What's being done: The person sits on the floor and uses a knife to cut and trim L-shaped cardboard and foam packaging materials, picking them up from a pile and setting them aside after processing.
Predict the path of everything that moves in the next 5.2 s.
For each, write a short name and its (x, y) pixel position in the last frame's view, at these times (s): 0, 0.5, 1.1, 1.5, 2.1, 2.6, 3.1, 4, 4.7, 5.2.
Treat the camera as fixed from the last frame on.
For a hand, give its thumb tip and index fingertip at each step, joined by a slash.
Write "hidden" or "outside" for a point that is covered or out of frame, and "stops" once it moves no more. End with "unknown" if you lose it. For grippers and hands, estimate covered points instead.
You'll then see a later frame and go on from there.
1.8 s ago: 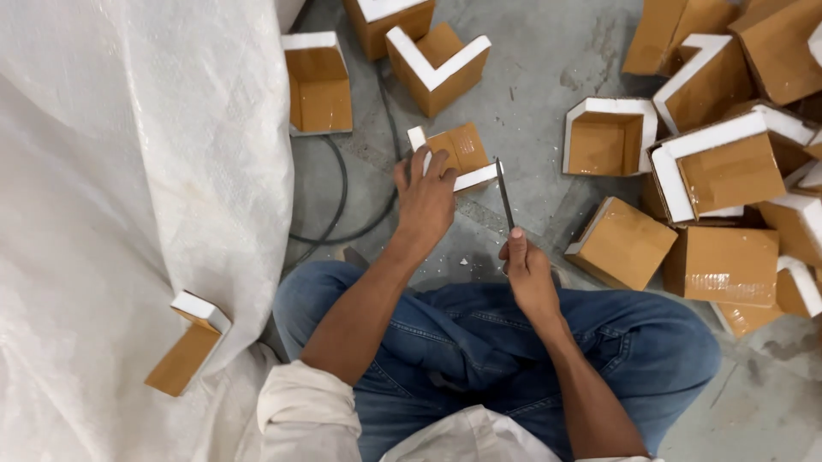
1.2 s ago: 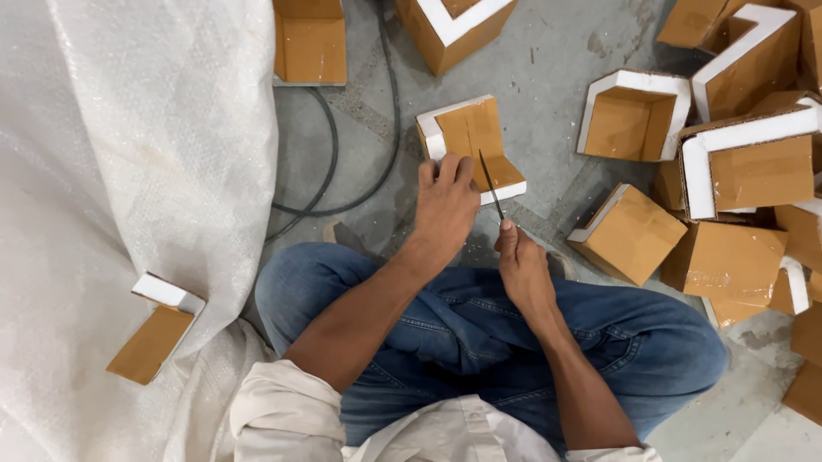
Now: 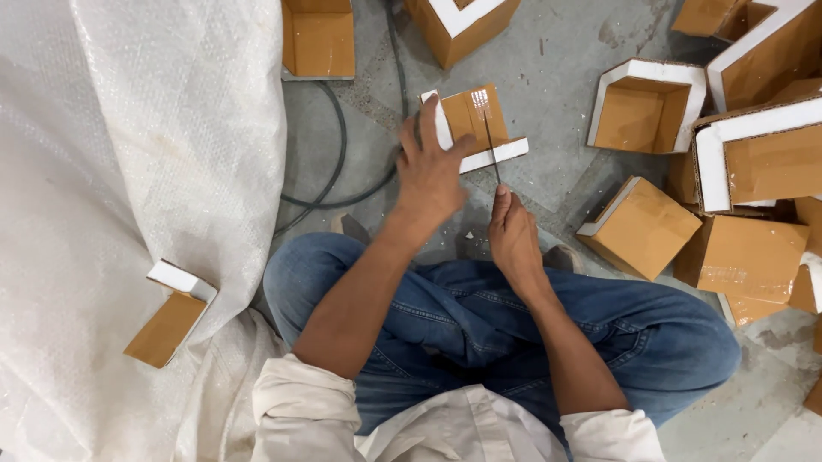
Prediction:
knife with a pale handle: (496, 169) (490, 184) (473, 163) (470, 152) (479, 172) (481, 178) (480, 184) (478, 180) (480, 181) (478, 207)
cardboard and foam corner piece: (473, 128) (469, 123) (459, 120) (455, 120) (461, 123) (460, 127) (463, 137) (470, 125) (455, 111) (503, 96)
left hand: (462, 194)/(471, 144) (468, 162)/(458, 152) (451, 144)/(450, 149) (451, 157)/(450, 152) (445, 158)/(448, 153) (451, 162)/(448, 149) (454, 179)/(454, 168) (452, 154)/(455, 154) (452, 149)/(446, 131) (469, 143)/(477, 131)
right hand: (503, 186)/(497, 207) (503, 199)/(501, 225) (491, 175)/(492, 205) (480, 162)/(480, 187) (482, 184)/(478, 209) (481, 186)/(474, 208) (480, 185)/(475, 208) (476, 190)/(473, 215) (488, 196)/(491, 223) (578, 160)/(575, 161)

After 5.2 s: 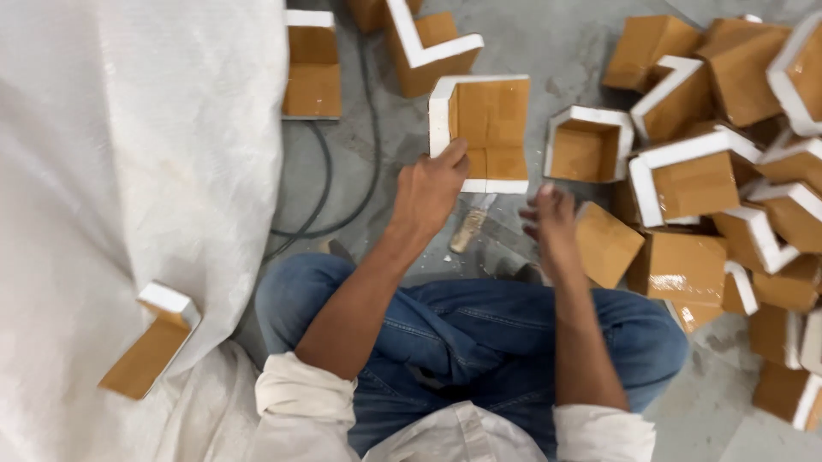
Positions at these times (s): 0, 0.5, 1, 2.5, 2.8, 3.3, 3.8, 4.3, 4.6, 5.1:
cardboard and foam corner piece: (480, 132) (534, 141) (540, 150) (533, 170) (534, 170) (526, 160) (491, 139) (466, 154) (464, 151) (466, 164)
narrow L-shaped cardboard and foam strip: hidden hidden hidden hidden hidden hidden (600, 182) (537, 227) (593, 167) (158, 351)
left hand: (451, 174)/(459, 163) (479, 182)/(490, 168) (488, 178)/(504, 162) (470, 203)/(493, 190) (465, 206)/(494, 190) (469, 203)/(496, 175) (477, 194)/(486, 166) (457, 201)/(462, 191) (458, 195)/(464, 183) (476, 209)/(471, 191)
right hand: (548, 188)/(544, 190) (556, 147)/(550, 131) (555, 170)/(560, 140) (529, 195)/(535, 196) (536, 193)/(532, 189) (539, 187)/(536, 187) (573, 185)/(548, 191) (516, 222)/(521, 212) (571, 159)/(565, 164) (285, 347)/(276, 203)

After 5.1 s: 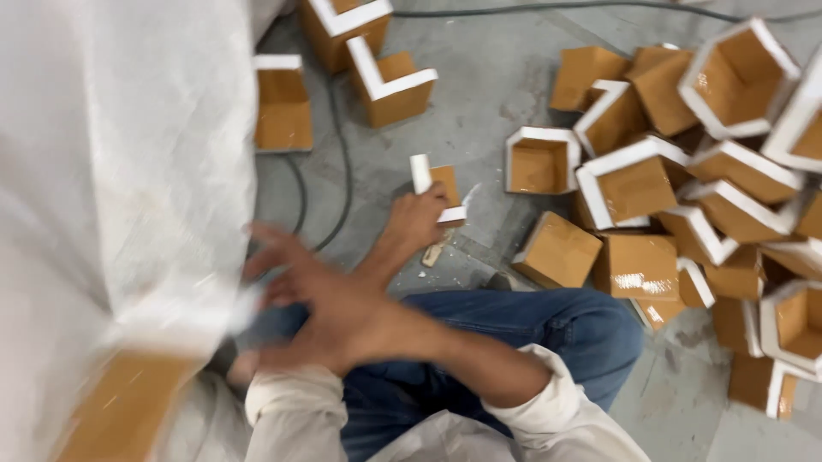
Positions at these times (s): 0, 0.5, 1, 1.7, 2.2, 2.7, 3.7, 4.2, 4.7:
knife with a pale handle: (443, 239) (443, 239) (443, 239) (443, 239) (459, 231) (438, 223) (442, 203) (444, 204) (435, 200)
cardboard and foam corner piece: (438, 190) (489, 211) (819, 254) (704, 347) stops
cardboard and foam corner piece: (389, 85) (389, 85) (389, 85) (389, 85) (401, 88) (395, 100) (415, 173) stops
narrow L-shaped cardboard and foam strip: (148, 379) hidden hidden hidden outside stops
left hand: (450, 229)/(443, 213) (474, 247)/(480, 217) (454, 202)/(468, 171) (445, 187)/(437, 155) (385, 136)/(388, 88) (379, 131)/(389, 116) (403, 215)/(386, 144) (397, 208)/(386, 140) (399, 206)/(385, 136)
right hand: (263, 365)/(249, 238) (499, 265)/(507, 225) (785, 281)/outside (490, 230)/(506, 224) (427, 248)/(458, 261) (438, 249)/(449, 252) (451, 234)/(448, 231) (439, 227)/(450, 229) (444, 225)/(446, 229)

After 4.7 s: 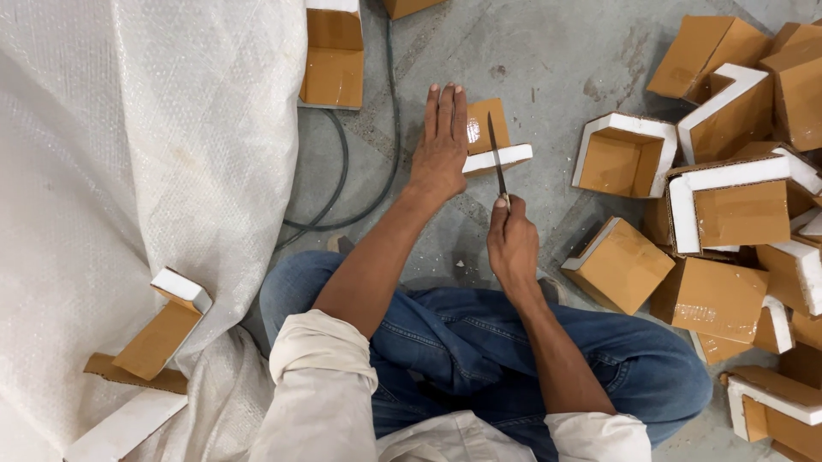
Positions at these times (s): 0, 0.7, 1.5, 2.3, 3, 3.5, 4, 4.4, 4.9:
knife with a pale handle: (500, 173) (498, 168) (495, 165) (493, 174) (493, 152) (488, 183) (482, 160) (486, 173) (480, 168)
left hand: (454, 171)/(456, 90) (461, 173)/(450, 74) (452, 172)/(451, 75) (454, 170)/(449, 70) (457, 164)/(457, 83) (467, 167)/(450, 74) stops
right hand: (502, 201)/(501, 205) (507, 191)/(492, 215) (508, 184)/(493, 218) (504, 190)/(491, 223) (497, 165)/(493, 201) (495, 201)/(491, 229) (489, 172)/(487, 217) (490, 188)/(482, 219) (482, 177)/(479, 202)

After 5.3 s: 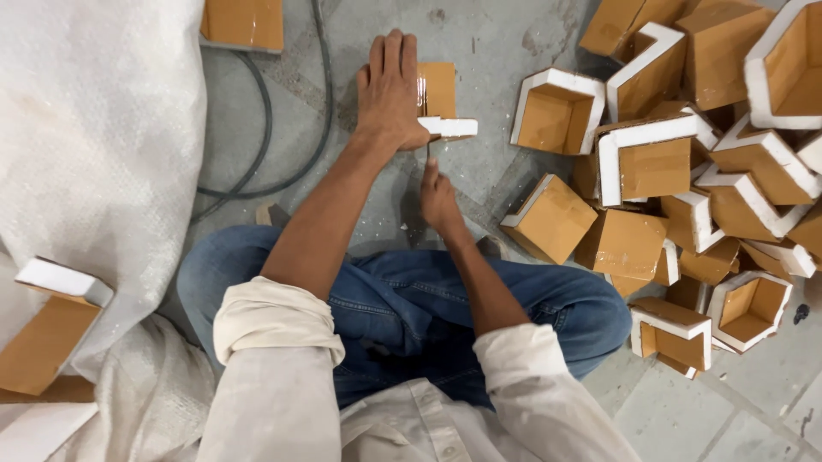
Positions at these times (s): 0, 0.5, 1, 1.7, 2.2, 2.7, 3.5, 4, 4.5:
knife with a pale handle: (428, 148) (435, 209) (522, 166) (468, 137) (462, 133) (461, 132) (443, 97) (445, 145) (442, 120)
cardboard and foam corner piece: (430, 100) (430, 99) (433, 120) (447, 130) (443, 134) stops
left hand: (425, 141)/(406, 37) (431, 129)/(404, 37) (423, 185)/(423, 99) (435, 138)/(422, 85) (429, 139)/(423, 90) (428, 128)/(423, 88) (425, 129)/(423, 95) (420, 123)/(422, 94) (421, 127)/(429, 97)
right hand: (431, 164)/(423, 190) (442, 211)/(429, 249) (501, 175)/(482, 214) (470, 160)/(454, 194) (466, 158)/(451, 192) (464, 156)/(451, 188) (447, 125)/(438, 145) (447, 162)/(437, 193) (444, 132)/(437, 163)

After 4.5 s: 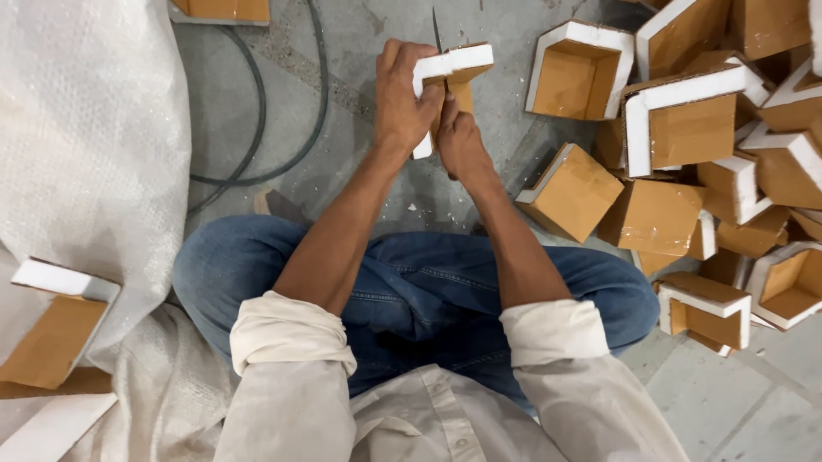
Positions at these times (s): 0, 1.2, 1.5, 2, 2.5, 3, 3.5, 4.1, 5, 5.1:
knife with a pale handle: (446, 80) (440, 94) (448, 142) (462, 148) (542, 95) stops
cardboard and foam corner piece: (443, 92) (448, 101) (449, 103) (445, 93) (455, 103) (471, 166) (464, 165) (440, 147) (465, 130) (462, 135)
narrow L-shaped cardboard and foam strip: hidden hidden hidden hidden hidden hidden hidden (591, 129) (556, 228) (691, 327)
left hand: (426, 88)/(432, 54) (432, 86)/(440, 57) (429, 78)/(435, 54) (420, 81)/(429, 45) (411, 84)/(431, 38) (458, 134)/(484, 85) (440, 144)/(450, 120) (448, 124)/(461, 93) (455, 103)/(475, 74) (457, 108)/(477, 79)
right hand: (451, 93)/(446, 127) (442, 104)/(444, 116) (449, 164)/(453, 173) (480, 166)/(475, 211) (490, 166)/(507, 151) (506, 166)/(525, 132) (521, 164)/(534, 163) (576, 131)/(569, 93) (568, 233)/(607, 187) (707, 331)/(733, 309)

